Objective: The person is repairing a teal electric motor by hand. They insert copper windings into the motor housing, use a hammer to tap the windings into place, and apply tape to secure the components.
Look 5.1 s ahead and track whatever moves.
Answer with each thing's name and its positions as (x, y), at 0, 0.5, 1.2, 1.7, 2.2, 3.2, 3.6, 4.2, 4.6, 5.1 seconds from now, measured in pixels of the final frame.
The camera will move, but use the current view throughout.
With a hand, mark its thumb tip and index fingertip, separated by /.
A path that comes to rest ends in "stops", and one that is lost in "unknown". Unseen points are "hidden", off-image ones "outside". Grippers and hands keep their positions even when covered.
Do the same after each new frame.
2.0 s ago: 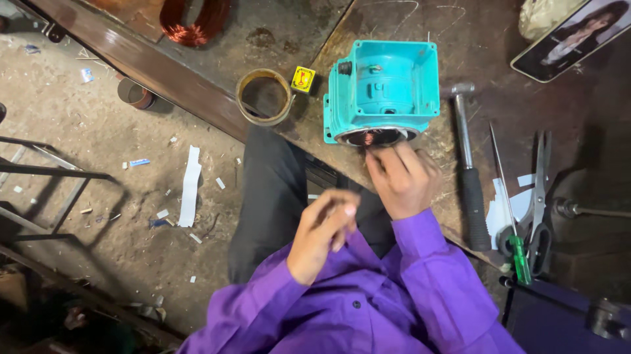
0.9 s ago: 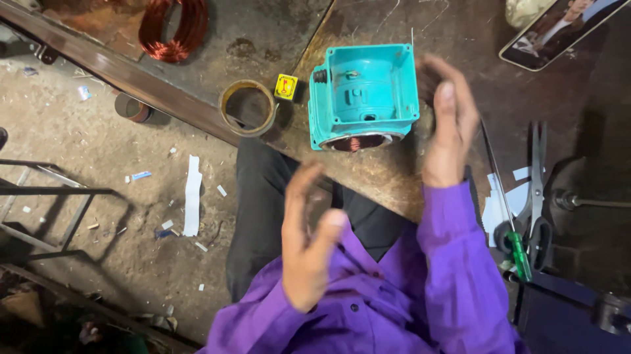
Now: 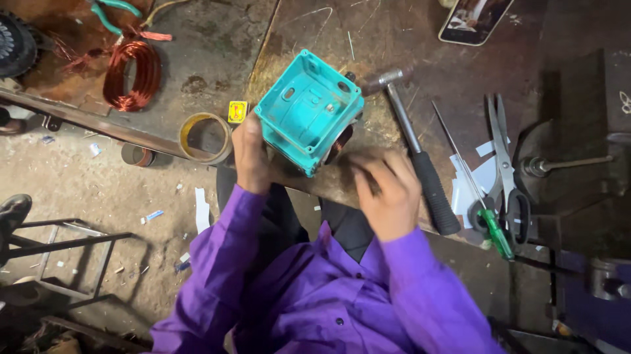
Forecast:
teal motor housing: (310, 113) (312, 127) (305, 135) (307, 77) (293, 99) (303, 99) stops
roll of masking tape: (205, 138) (205, 138) (205, 138) (205, 138) (205, 138) (226, 130) (241, 179) (277, 219) (279, 211) (283, 208)
left hand: (247, 119)/(272, 107) (265, 146)/(277, 130) (242, 178)/(281, 141) (255, 178)/(283, 177) (235, 95)/(256, 77) (227, 113)/(206, 100) (239, 209)/(231, 197) (263, 241)/(265, 234) (272, 238)/(272, 229) (275, 237)/(275, 229)
right hand: (348, 176)/(351, 159) (324, 192)/(342, 163) (265, 105)/(301, 98) (200, 126)/(205, 103) (316, 182)/(324, 173) (347, 146)/(349, 143) (276, 181)/(276, 159) (294, 210)/(294, 197) (302, 209)/(310, 179) (307, 213)/(309, 180)

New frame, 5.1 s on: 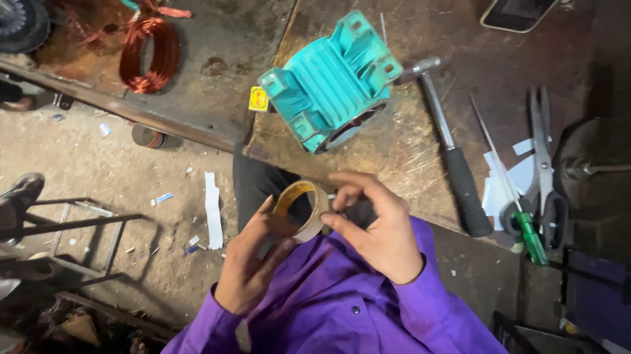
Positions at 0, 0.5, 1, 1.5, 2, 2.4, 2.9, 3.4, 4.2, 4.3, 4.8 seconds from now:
teal motor housing: (330, 84) (330, 84) (330, 84) (330, 84) (330, 84) (330, 84) (328, 81) (317, 70) (328, 71) (325, 79) (314, 75)
roll of masking tape: (301, 209) (300, 216) (300, 221) (278, 224) (217, 139) (218, 97) stops
piece of white tape: hidden hidden hidden (314, 241) (408, 177) (336, 134) (330, 129) (310, 130) (329, 131) (322, 137) (305, 129)
left hand: (290, 243)/(291, 235) (289, 246)/(289, 237) (288, 249)/(285, 234) (290, 239)/(290, 227) (237, 135)/(212, 105) (281, 138)/(256, 111) (329, 145)/(267, 109) (318, 130)/(272, 100) (324, 156)/(264, 105) (323, 149)/(271, 106) (306, 139)/(276, 99)
right hand: (327, 219)/(332, 182) (328, 220)/(332, 209) (328, 222)/(333, 212) (335, 243)/(340, 237) (408, 181)/(419, 182) (341, 134)/(352, 135) (334, 128)/(338, 132) (329, 127)/(335, 130) (348, 142)/(354, 134) (340, 144)/(343, 135) (323, 131)/(321, 130)

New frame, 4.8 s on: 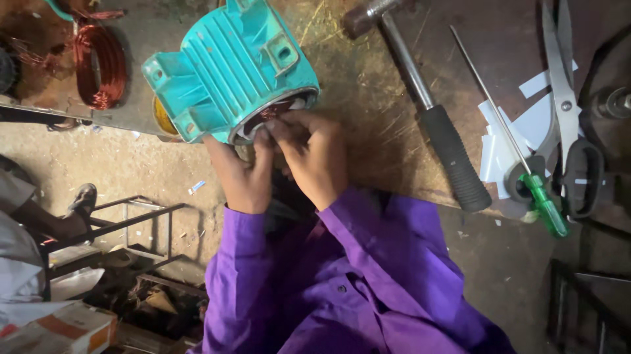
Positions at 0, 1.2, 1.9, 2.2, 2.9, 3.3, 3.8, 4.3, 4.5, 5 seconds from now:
teal motor housing: (233, 71) (227, 81) (251, 106) (246, 110) (251, 112) (250, 116) (257, 108) (243, 109) (231, 103) (246, 116)
piece of white tape: (256, 129) (265, 139) hidden hidden hidden hidden hidden hidden hidden hidden
left hand: (266, 137)/(214, 106) (176, 132)/(170, 93) (223, 103)/(215, 71) (240, 94)/(232, 57) (245, 88)/(237, 51) (236, 91)/(230, 79) (242, 92)/(226, 61) (240, 171)/(200, 96) (234, 138)/(198, 85) (244, 146)/(215, 101)
right hand: (274, 127)/(276, 124) (286, 156)/(286, 134) (315, 116)/(341, 72) (292, 105)/(317, 59) (291, 95)/(330, 69) (293, 99)/(327, 69) (304, 96)/(331, 69) (270, 184)/(304, 128) (266, 181)/(301, 118) (273, 185)/(310, 130)

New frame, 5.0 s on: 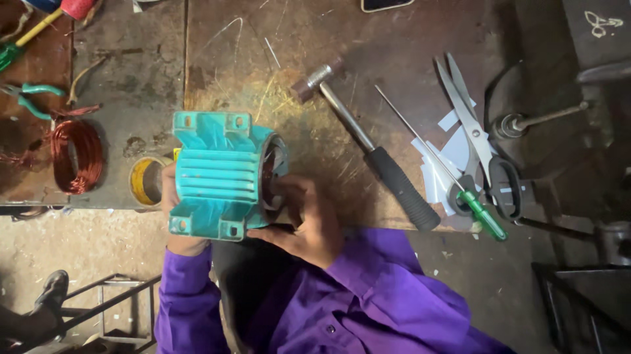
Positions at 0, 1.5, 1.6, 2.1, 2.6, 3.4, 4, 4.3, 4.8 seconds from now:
teal motor housing: (225, 177) (202, 156) stops
roll of masking tape: (149, 182) (110, 162) (111, 163) (124, 153) stops
copper wire coil: hidden outside outside (446, 152) outside (401, 213) (327, 175) (308, 173) (324, 162)
copper wire coil: hidden outside outside (410, 208) outside (372, 241) (301, 194) (280, 190) (290, 185)
left hand: (224, 203)/(195, 166) (130, 185)/(89, 181) (128, 185)/(90, 181) (339, 250)/(275, 198) (407, 230)/(415, 219) outside/(428, 330) (330, 196)/(345, 171) (337, 227)/(350, 196) (317, 214)/(306, 199)
right hand: (253, 235)/(283, 183) outside outside (435, 144)/(430, 99) outside/(615, 260) outside (328, 126)/(319, 112) (317, 202)/(317, 174) (332, 172)/(337, 150)

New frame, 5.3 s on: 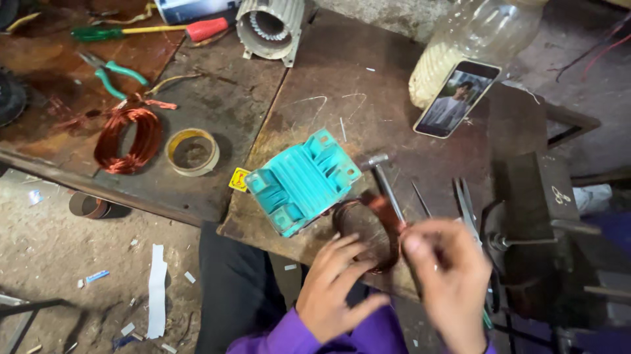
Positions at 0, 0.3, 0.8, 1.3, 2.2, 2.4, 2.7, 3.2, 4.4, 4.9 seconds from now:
copper wire coil: (396, 236) (366, 283) (364, 306) (323, 274) (329, 351) (327, 336) (338, 326) (341, 324) (331, 297) (336, 305)
left hand: (384, 300)/(374, 260) (327, 259)/(333, 283) (334, 305)/(338, 325) (269, 269)/(276, 304) (282, 353)/outside (289, 336)/outside (298, 327)/outside (323, 319)/outside (337, 336)/(343, 311) (284, 287)/(302, 318)
right hand: (405, 247)/(410, 238) (369, 327)/(368, 313) (394, 273)/(386, 264) (523, 271)/(491, 251) (370, 317)/outside (365, 316)/(358, 344) (376, 307)/(382, 334) (361, 325)/(359, 296) (385, 292)/(395, 326) (388, 296)/(395, 332)

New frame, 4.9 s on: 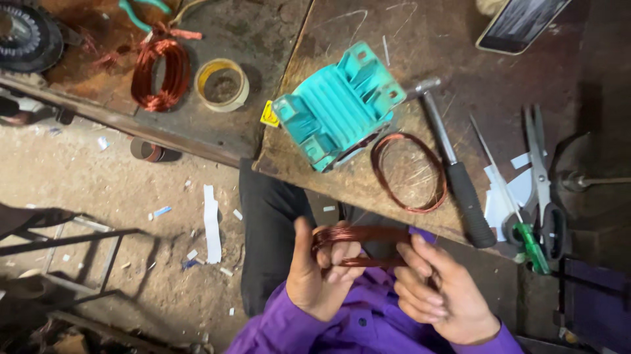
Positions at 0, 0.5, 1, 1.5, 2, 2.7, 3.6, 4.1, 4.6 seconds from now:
teal motor housing: (337, 107) (337, 107) (337, 107) (337, 107) (337, 107) (337, 107) (299, 114) (266, 106) (261, 107)
copper wire coil: (361, 246) (373, 264) (375, 241) (368, 257) (358, 251) (360, 236) (349, 149) (337, 140) (342, 138)
left hand: (304, 228)/(324, 259) (327, 264)/(320, 296) (330, 245)/(320, 281) (316, 264)/(321, 301) (347, 266)/(344, 265) (349, 251)/(355, 237) (270, 127)/(237, 93) (230, 105)/(236, 100) (217, 107)/(241, 102)
right hand: (421, 238)/(428, 274) (418, 243)/(429, 271) (434, 267)/(430, 248) (425, 264)/(400, 248) (383, 280)/(385, 264) (369, 257)/(374, 248) (342, 166)/(353, 166) (330, 160)/(342, 163) (336, 154)/(346, 144)

